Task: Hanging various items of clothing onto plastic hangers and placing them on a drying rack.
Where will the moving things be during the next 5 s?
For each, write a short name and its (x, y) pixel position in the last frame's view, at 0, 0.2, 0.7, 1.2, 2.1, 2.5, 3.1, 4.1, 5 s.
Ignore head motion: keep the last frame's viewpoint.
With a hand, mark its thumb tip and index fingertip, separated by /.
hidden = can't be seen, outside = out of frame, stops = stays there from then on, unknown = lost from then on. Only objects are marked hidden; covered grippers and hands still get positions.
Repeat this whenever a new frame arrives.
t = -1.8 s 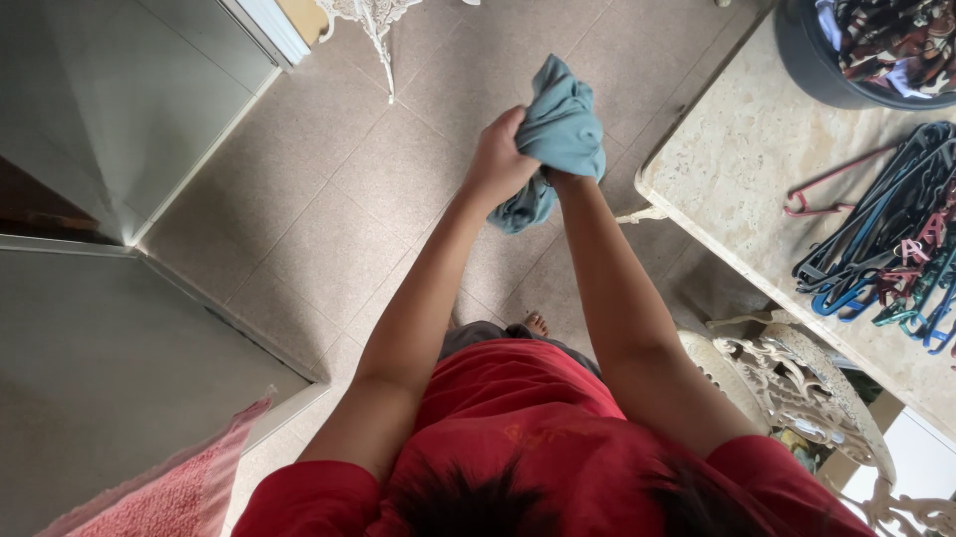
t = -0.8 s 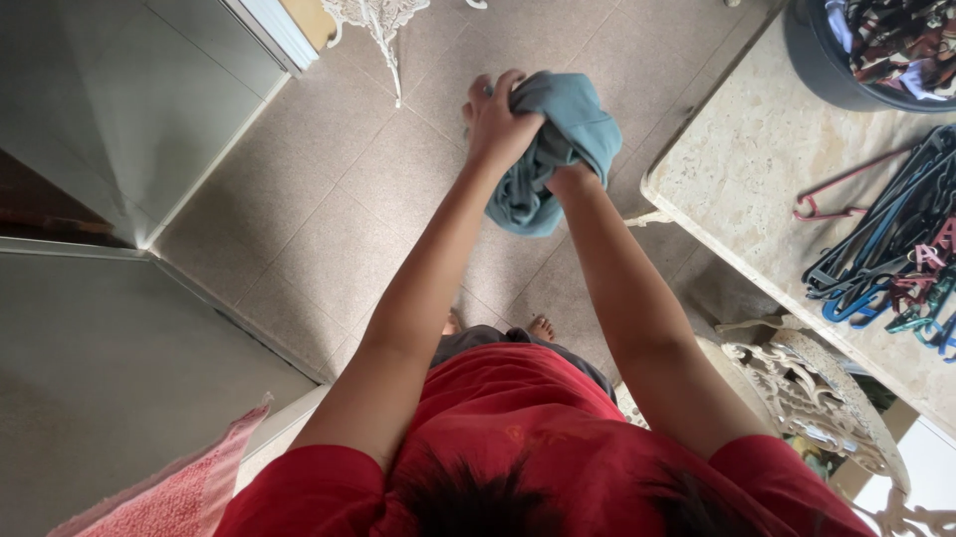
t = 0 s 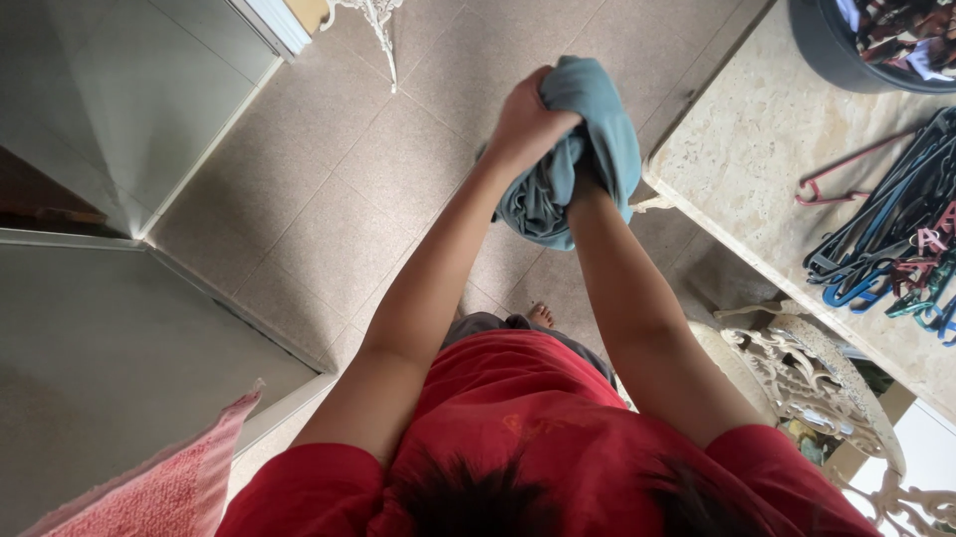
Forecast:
teal T-shirt: (575, 154) (532, 148) (526, 131) (526, 68) (512, 119) (534, 69) (538, 126) (507, 135) (517, 170)
left hand: (580, 117)/(578, 90) (528, 89)/(498, 96) (464, 127)/(444, 109) (541, 161)/(556, 175) (468, 23)/(489, 10) (558, 98)/(555, 97) (482, 146)/(468, 111) (470, 110)/(450, 111) (516, 93)/(520, 97)
right hand: (575, 101)/(558, 86) (555, 123)/(524, 129) (589, 82)/(550, 80) (582, 37)/(556, 7) (577, 106)/(572, 91) (502, 125)/(498, 112) (565, 78)/(578, 65) (560, 95)/(557, 100) (535, 10)/(560, 60)

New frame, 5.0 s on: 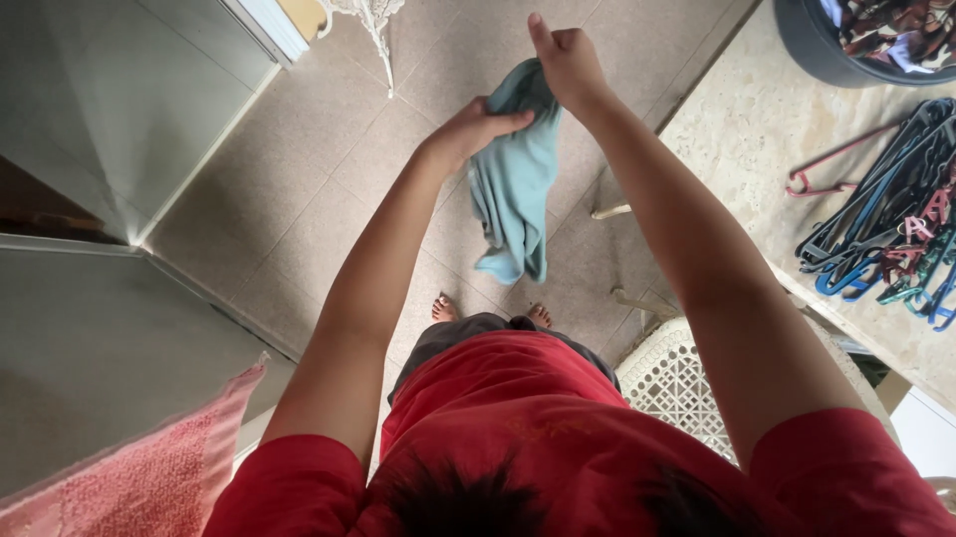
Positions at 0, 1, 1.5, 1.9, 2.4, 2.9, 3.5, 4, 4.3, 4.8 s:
teal T-shirt: (517, 176) (501, 146) (525, 110) (529, 121) (510, 106) (521, 71) (485, 109) (500, 105) (490, 114) (491, 98)
left hand: (517, 101)/(519, 106) (493, 56)/(517, 69) (460, 63)/(444, 78) (509, 77)/(515, 90) outside (473, 10)/outside (435, 30)/(453, 37) (433, 14)/(510, 27) (413, 25)/(490, 34) (363, 10)/(439, 4)
right hand: (534, 24)/(558, 72) (494, 123)/(490, 132) outside (623, 29)/outside (520, 131)/(507, 123) (526, 104)/(497, 105) (565, 42)/(541, 34) (526, 88)/(514, 76) (537, 96)/(528, 90) (678, 76)/(679, 77)

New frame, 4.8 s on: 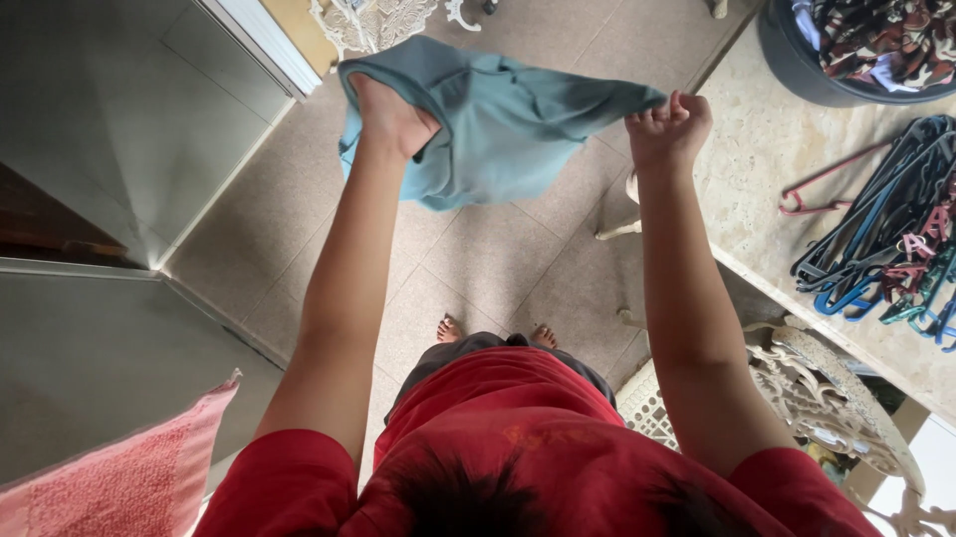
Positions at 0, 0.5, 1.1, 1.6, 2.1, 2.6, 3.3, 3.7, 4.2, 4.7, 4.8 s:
teal T-shirt: (485, 127) (470, 124) (479, 165) (500, 162) (591, 167) (727, 176) (817, 145) (813, 148) (824, 141) (803, 128) (808, 126)
black plastic hanger: hidden hidden hidden hidden hidden hidden (886, 137) outside outside outside outside
left hand: (356, 54)/(429, 42) (415, 40)/(480, 31) (392, 120)/(397, 124) (422, 117)/(423, 75) (641, 122)/(618, 80) (774, 118)/(787, 85) (861, 90)/(864, 59) (857, 89)/(866, 57) (854, 82)/(867, 50) (861, 47)/(854, 25) (878, 31)/(852, 23)
right hand: (671, 93)/(672, 94) (483, 128)/(512, 51) (536, 78)/(549, 64) (559, 64)/(575, 58) (649, 78)/(664, 75) (833, 136)/(827, 136) (838, 162)/(848, 172) outside/(946, 117) outside/(954, 149) (935, 80)/(903, 90) (900, 73)/(881, 78)

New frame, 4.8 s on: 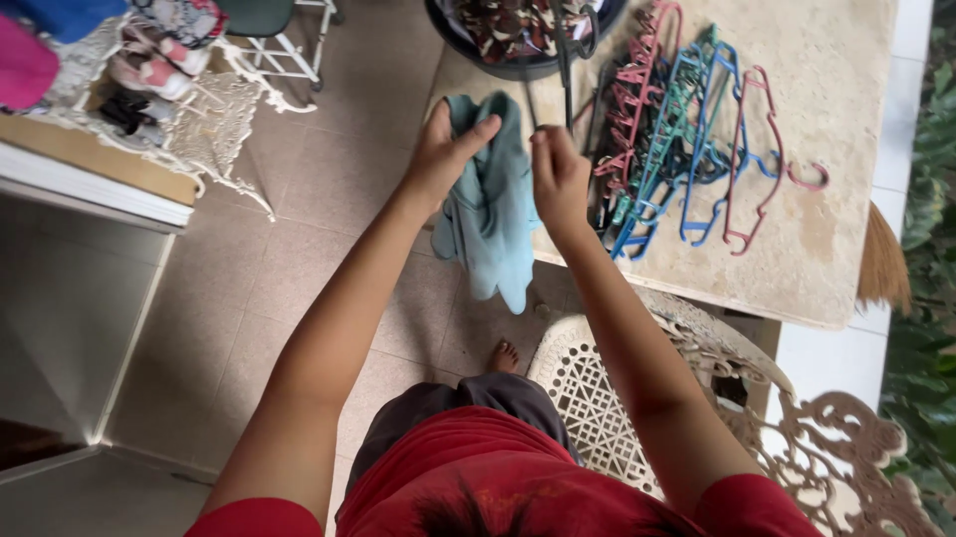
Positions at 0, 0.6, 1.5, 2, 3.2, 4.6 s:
teal T-shirt: (493, 201) (386, 245) (205, 335) (256, 326) (266, 323) (265, 299)
black plastic hanger: (550, 67) (317, 153) (70, 254) (128, 299) (195, 245) (196, 225)
left hand: (493, 122)/(480, 117) (343, 161)/(346, 147) outside outside/(1, 331) (126, 337)/(130, 329) (45, 319)/(37, 316)
right hand: (540, 135)/(535, 139) (356, 114)/(339, 122) (215, 222)/(216, 214) (185, 264)/(185, 250) (197, 207)/(242, 204) (236, 199)/(231, 186)

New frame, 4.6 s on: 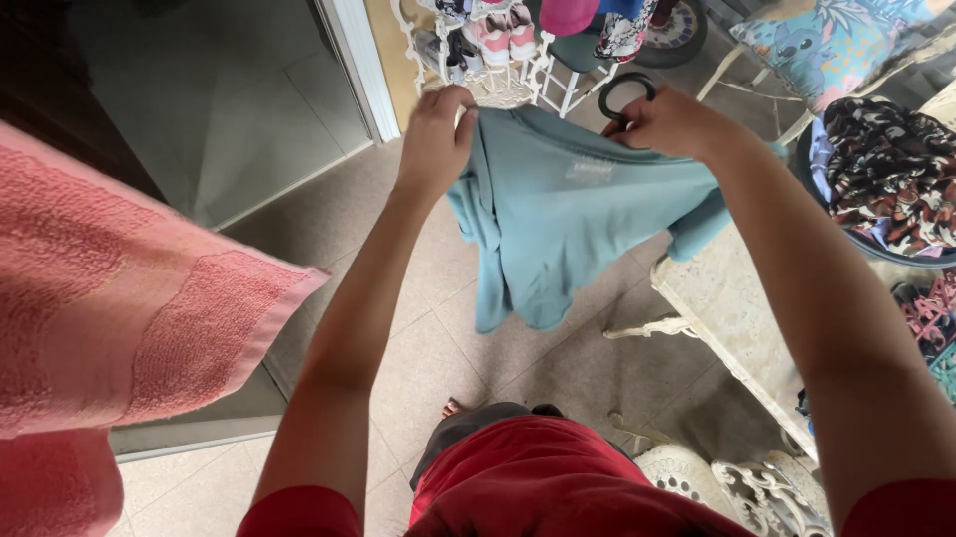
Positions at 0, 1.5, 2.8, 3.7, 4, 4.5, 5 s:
teal T-shirt: (575, 209) (590, 162) outside outside outside outside outside
black plastic hanger: (615, 131) outside hidden hidden hidden hidden hidden
left hand: (471, 116)/(469, 111) outside unknown
right hand: (617, 137)/(614, 128) outside unknown

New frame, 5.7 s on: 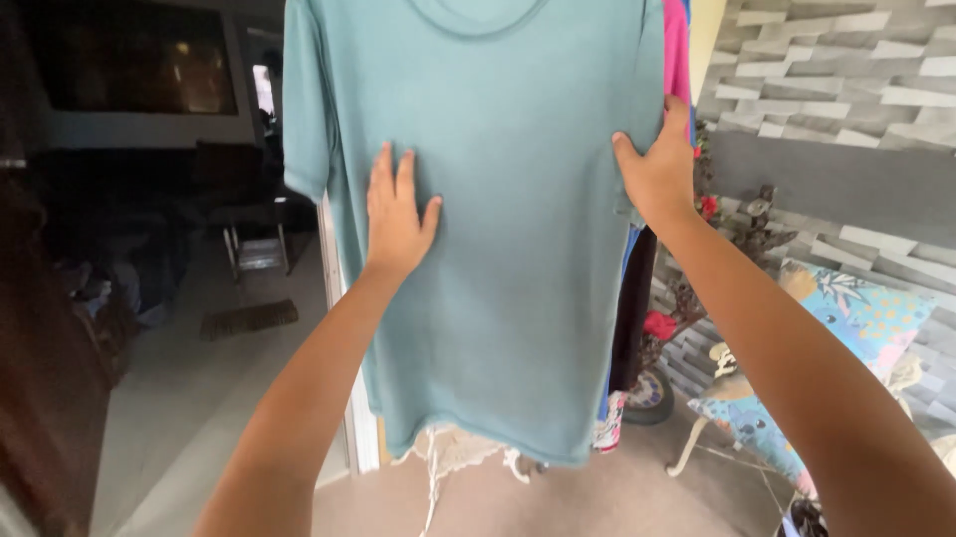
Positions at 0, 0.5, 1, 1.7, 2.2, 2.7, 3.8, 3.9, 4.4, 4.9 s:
teal T-shirt: (485, 209) (460, 256) (490, 277) (507, 284) (520, 299) outside stops
left hand: (433, 198)/(402, 151) (354, 268)/(338, 264) (373, 307)/(362, 299) (420, 260)/(400, 249) (436, 303)/(408, 274) (651, 514)/(636, 449) outside outside outside outside
right hand: (620, 137)/(667, 94) (591, 278)/(626, 264) (579, 342)/(610, 331) (616, 281)/(627, 283) (645, 339)/(672, 319) outside/(803, 536) outside outside outside outside

